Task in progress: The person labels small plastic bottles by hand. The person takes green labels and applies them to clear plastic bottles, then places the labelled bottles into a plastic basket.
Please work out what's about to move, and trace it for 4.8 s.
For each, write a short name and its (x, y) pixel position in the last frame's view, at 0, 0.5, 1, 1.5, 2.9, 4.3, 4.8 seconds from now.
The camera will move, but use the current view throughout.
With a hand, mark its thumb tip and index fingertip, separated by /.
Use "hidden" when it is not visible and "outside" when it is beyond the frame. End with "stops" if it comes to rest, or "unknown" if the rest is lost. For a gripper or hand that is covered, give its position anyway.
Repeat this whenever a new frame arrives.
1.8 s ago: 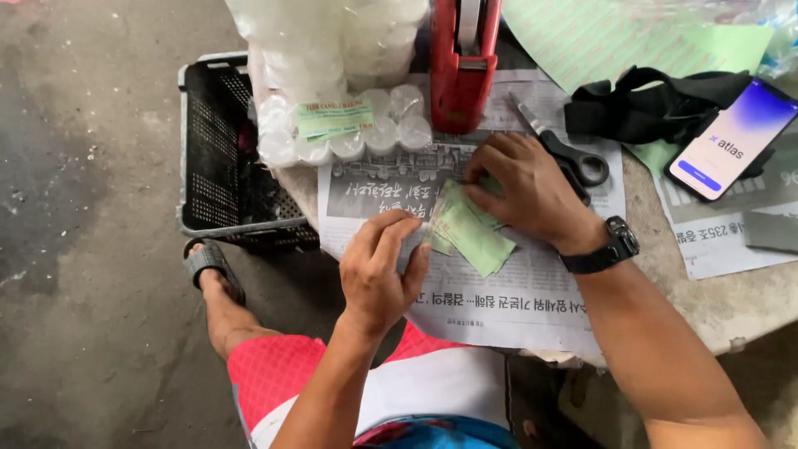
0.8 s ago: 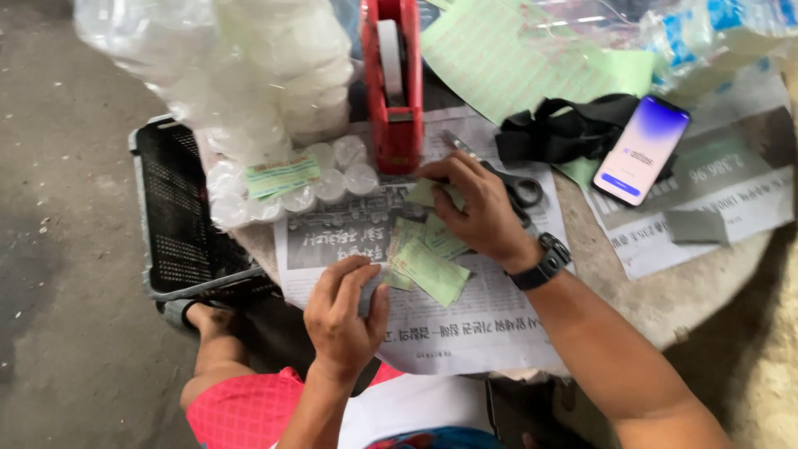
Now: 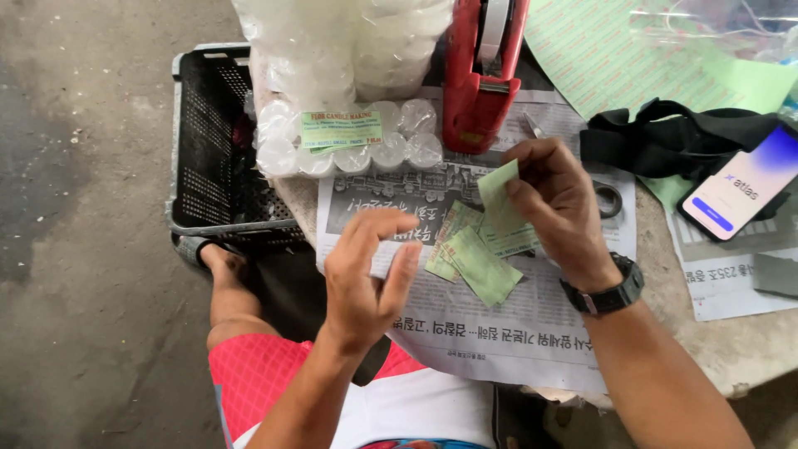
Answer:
small green printed label: (499, 187) (511, 204) (479, 192) (485, 181) (482, 180) (462, 230) (450, 222)
left hand: (412, 240)/(416, 224) (468, 221)/(468, 213) (435, 220)/(433, 214) (416, 221)/(410, 204) (312, 177)/(296, 147) (449, 247)/(442, 232) (427, 220)/(428, 224)
right hand: (507, 188)/(508, 160) (519, 203)/(524, 191) (497, 201)/(495, 149) (503, 187)/(499, 150) (502, 184)/(502, 157) (464, 235)/(458, 188) (471, 225)/(470, 196)

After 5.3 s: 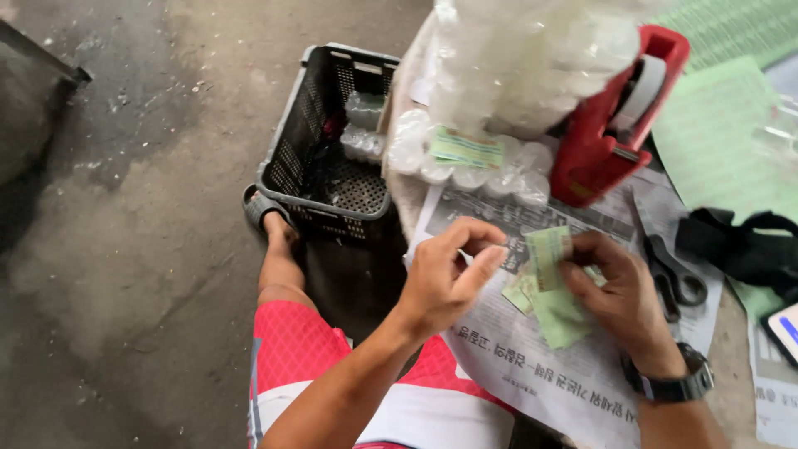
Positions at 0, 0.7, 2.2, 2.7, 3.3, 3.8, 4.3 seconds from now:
wrapped pack of small clear bottles: (363, 143) (363, 143) (363, 143) (356, 144) (335, 160) (252, 219) (354, 302)
left hand: (499, 251)/(501, 244) (295, 232)/(298, 232) (292, 204)/(293, 198) unknown
right hand: (565, 269)/(563, 257) (567, 243)/(567, 243) (347, 169)/(353, 168) (370, 162)/(374, 133) (339, 166)/(344, 168) (238, 245)/(282, 216) (424, 334)/(448, 285)

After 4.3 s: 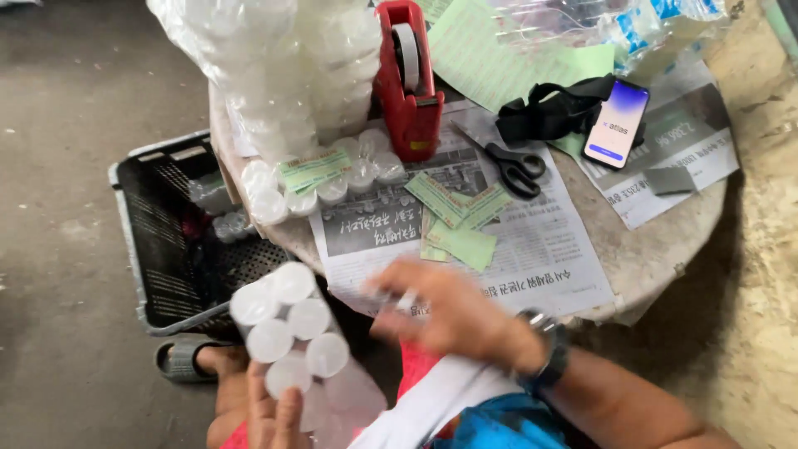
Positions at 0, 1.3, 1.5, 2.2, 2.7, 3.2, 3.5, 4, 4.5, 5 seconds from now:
small green printed label: (435, 198) (436, 176) (452, 168) (466, 133) (461, 130) (399, 205) (430, 233) (449, 229) (451, 225) (449, 222)
wrapped pack of small clear bottles: (299, 349) (411, 235) (416, 232) (435, 245) (442, 241) stops
left hand: (290, 388)/(257, 338) (421, 239)/(386, 210) (429, 238)/(392, 206) (435, 237)/(406, 207) (443, 216)/(418, 183) (386, 199)/(384, 202) (423, 227)/(408, 217) (441, 240)/(428, 231) (459, 260)/(454, 245) (452, 257)/(454, 246)
right hand: (369, 325)/(362, 274) (444, 191)/(454, 175) (468, 175)/(457, 152) (491, 139)/(476, 129) (504, 142)/(475, 121) (476, 159)/(456, 159) (455, 182)/(446, 161) (452, 205)/(450, 190) (446, 199)/(445, 185) (446, 193)/(446, 183)

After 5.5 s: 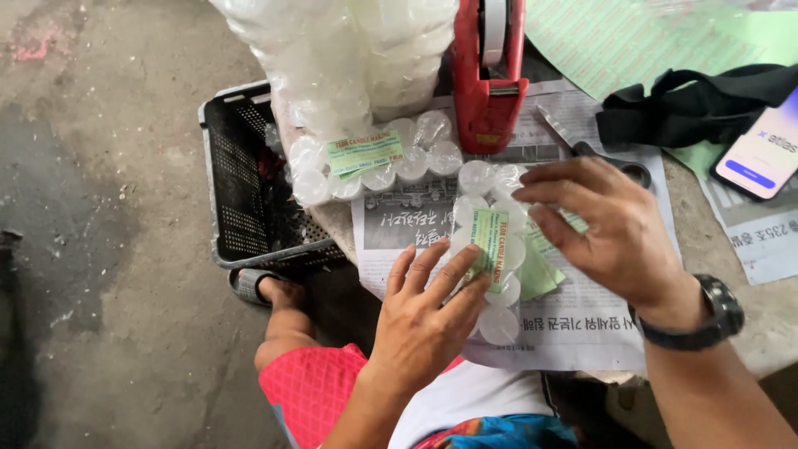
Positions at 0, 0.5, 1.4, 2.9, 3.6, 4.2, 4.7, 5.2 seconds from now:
strip of clear tape: hidden hidden hidden hidden (506, 95) (502, 103) (503, 182) (511, 209)
left hand: (480, 288)/(485, 282) (478, 289)/(484, 281) (475, 304)/(476, 286) (530, 51)/(523, 68) (518, 102)/(515, 113) (507, 112)/(495, 120) (491, 183)/(496, 181) (500, 213)/(504, 211)
right hand: (530, 210)/(517, 194) (504, 308)/(486, 250) (506, 308)/(483, 259) (521, 313)/(506, 274) (518, 314)/(496, 266) (512, 316)/(490, 266) (526, 308)/(502, 266) (525, 304)/(501, 264)

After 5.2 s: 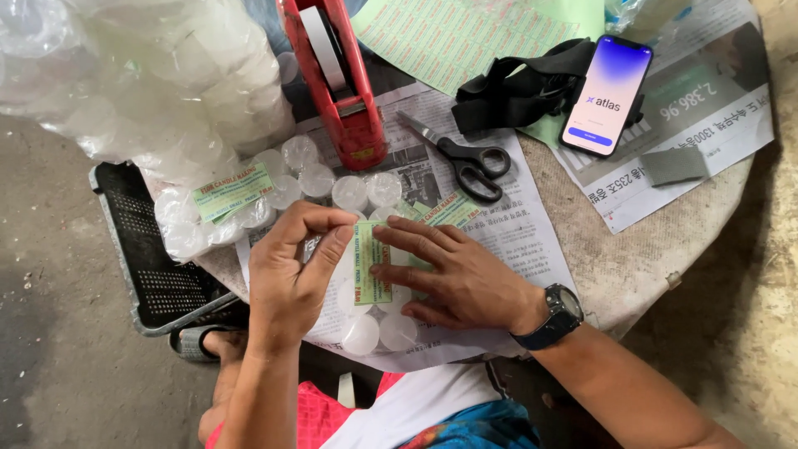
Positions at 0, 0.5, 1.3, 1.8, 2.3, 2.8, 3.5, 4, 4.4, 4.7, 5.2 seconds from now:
left hand: (347, 228)/(352, 224) (335, 219)/(337, 221) (356, 227)/(355, 225) (360, 223)/(359, 221) (359, 226)/(361, 230) (361, 218)/(362, 222) (367, 213)/(352, 211) (376, 285)/(354, 238) (382, 293)/(358, 237) (366, 336)/(344, 272) (381, 395)/(365, 323)
right hand: (402, 307)/(373, 273) (400, 313)/(373, 274) (394, 316)/(367, 274) (395, 316)/(367, 276) (395, 315)/(370, 277) (395, 316)/(368, 276) (399, 312)/(374, 273) (393, 319)/(373, 273) (390, 279)/(356, 230) (373, 267)/(340, 227) (373, 277)/(343, 220)

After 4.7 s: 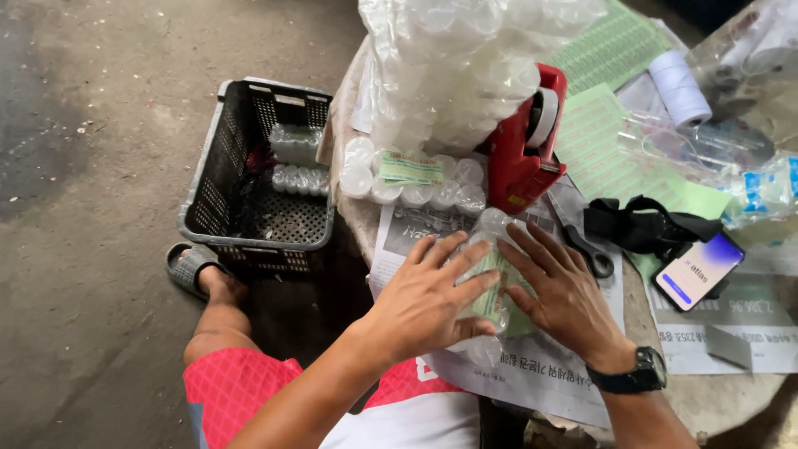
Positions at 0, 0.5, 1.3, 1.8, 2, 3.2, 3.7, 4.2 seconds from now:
strip of clear tape: hidden hidden hidden hidden hidden (556, 146) (552, 177) (537, 243)
left hand: (498, 335)/(494, 278) (509, 386)/(494, 325) (502, 375)/(490, 327) (505, 378)/(493, 332) (509, 380)/(498, 335) (563, 143)/(552, 160) (559, 187)/(546, 196) (541, 245)/(528, 258)
right hand: (505, 288)/(496, 244) (512, 294)/(505, 240) (513, 315)/(493, 266) (520, 322)/(500, 271) (523, 327)/(498, 282) (524, 340)/(511, 302) (516, 343)/(505, 303) (508, 330)/(501, 293)

